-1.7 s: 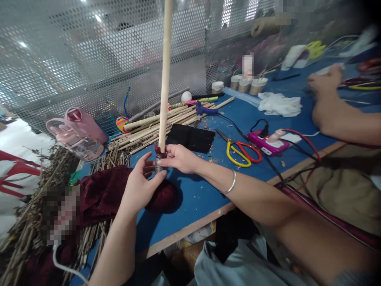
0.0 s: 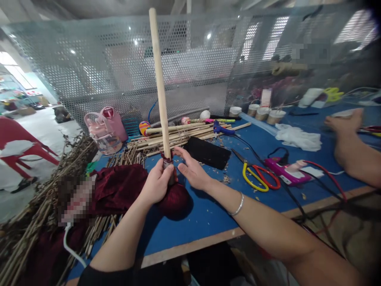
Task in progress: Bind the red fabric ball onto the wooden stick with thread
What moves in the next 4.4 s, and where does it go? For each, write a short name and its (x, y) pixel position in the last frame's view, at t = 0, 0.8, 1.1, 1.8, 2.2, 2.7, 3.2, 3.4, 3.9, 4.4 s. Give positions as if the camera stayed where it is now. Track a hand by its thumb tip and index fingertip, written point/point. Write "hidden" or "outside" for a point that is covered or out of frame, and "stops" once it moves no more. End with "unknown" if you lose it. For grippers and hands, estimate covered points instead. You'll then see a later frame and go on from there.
wooden stick with red fabric ball: (164, 119) (162, 122) (162, 121) (163, 120) (164, 120) (166, 121) (179, 119) (190, 125) (182, 113) (181, 120)
thin grey thread: (173, 160) (174, 161) (173, 161) (173, 163) (174, 164) (177, 164) (179, 165) (178, 169) (179, 158) (177, 160)
left hand: (174, 164)/(174, 166) (173, 163)/(172, 166) (173, 163)/(173, 165) (173, 164)/(173, 165) (174, 164)/(175, 166) (179, 169)/(173, 165) (179, 174)/(173, 162) (174, 174)/(171, 156) (182, 169)/(178, 157) (180, 171)/(179, 163)
right hand: (179, 166)/(174, 148) (182, 171)/(175, 151) (181, 169)/(175, 152) (181, 165)/(173, 155) (179, 162)/(174, 165) (180, 166)/(179, 170) (178, 169)/(172, 165) (178, 174)/(169, 168) (174, 163)/(173, 157) (179, 160)/(178, 162)

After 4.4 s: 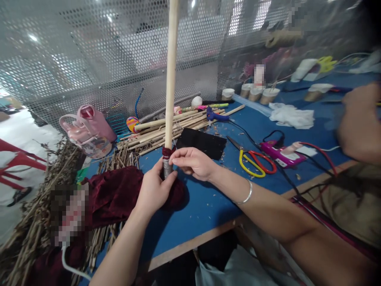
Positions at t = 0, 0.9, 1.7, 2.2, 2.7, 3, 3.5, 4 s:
wooden stick with red fabric ball: (170, 115) (162, 118) (160, 118) (163, 118) (167, 112) (177, 111) (163, 128) (169, 124)
thin grey thread: (170, 161) (169, 161) (170, 159) (169, 164) (176, 155) (180, 154) (173, 164) (171, 165)
left hand: (175, 172)/(173, 162) (173, 170)/(171, 162) (173, 170)/(163, 164) (173, 176)/(163, 171) (180, 165)/(170, 152) (181, 164)/(175, 151) (175, 176)/(167, 160) (175, 178)/(165, 164)
right hand: (172, 161)/(171, 163) (170, 163)/(169, 164) (170, 161)/(170, 162) (170, 169)/(164, 165) (171, 160)/(176, 156) (174, 158)/(180, 154) (172, 168)/(177, 167) (167, 171)/(166, 166)

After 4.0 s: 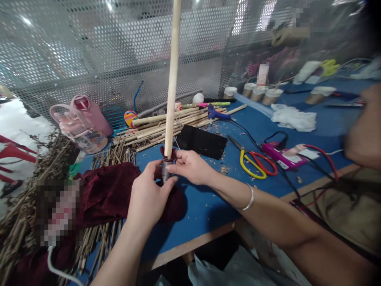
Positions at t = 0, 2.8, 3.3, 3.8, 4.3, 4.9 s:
wooden stick with red fabric ball: (170, 119) hidden hidden (88, 135) (140, 114) (146, 140)
thin grey thread: (171, 163) (223, 182) (223, 156) (218, 165) (226, 146) (221, 147)
right hand: (166, 169)/(165, 164) (149, 90)/(151, 90) outside unknown

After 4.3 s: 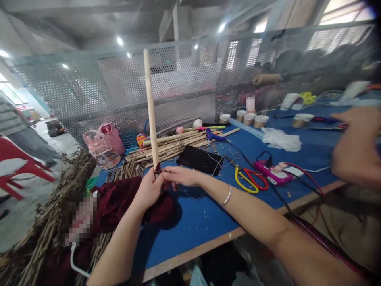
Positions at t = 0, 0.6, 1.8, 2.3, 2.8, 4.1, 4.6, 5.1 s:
wooden stick with red fabric ball: (154, 139) (157, 157) (162, 134) (164, 160) (162, 151) (158, 149) (168, 150) (167, 143)
left hand: (167, 172)/(165, 175) (165, 169)/(171, 176) (177, 171)/(173, 167) (172, 174)/(170, 163) (180, 185)/(173, 164) (179, 185)/(170, 176) (179, 186)/(177, 174) (179, 185)/(169, 176)
right hand: (161, 175)/(158, 179) (171, 179)/(183, 183) (178, 170)/(186, 179) (174, 170)/(180, 179) (173, 171)/(180, 179) (171, 179)/(184, 183) (173, 178)/(175, 179) (168, 180)/(168, 178)

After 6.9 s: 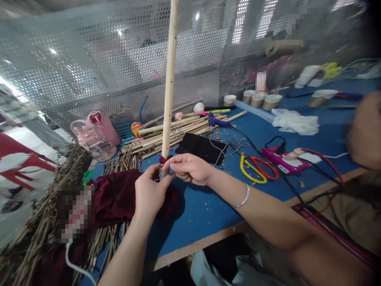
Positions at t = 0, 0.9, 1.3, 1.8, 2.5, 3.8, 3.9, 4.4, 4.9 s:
wooden stick with red fabric ball: (167, 121) (160, 123) (159, 121) (162, 122) (171, 117) (171, 118) (170, 118) (155, 120) (161, 124)
left hand: (173, 172)/(166, 168) (169, 171)/(157, 168) (168, 172)/(155, 172) (170, 174)/(156, 173) (175, 174)/(168, 164) (167, 173)/(164, 163) (170, 173)/(165, 162) (166, 172)/(157, 166) (170, 176)/(163, 170)
right hand: (170, 166)/(165, 170) (168, 169)/(168, 170) (167, 170)/(169, 168) (168, 169)/(167, 167) (168, 169)/(170, 164) (167, 167)/(164, 162) (166, 165)/(164, 162) (166, 167)/(169, 169) (169, 166)/(167, 161)

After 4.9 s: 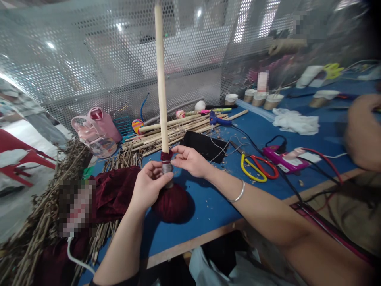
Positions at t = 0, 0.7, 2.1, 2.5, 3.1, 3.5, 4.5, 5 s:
wooden stick with red fabric ball: (164, 121) (162, 120) (158, 121) (173, 142) (161, 124) (160, 119) (164, 119) (168, 117)
right hand: (171, 163)/(168, 159) (168, 166)/(169, 164) (168, 165)/(171, 166) (171, 171)/(168, 165) (170, 164)/(173, 168) (169, 164)/(171, 165) (172, 170)/(167, 161) (166, 165)/(168, 160)

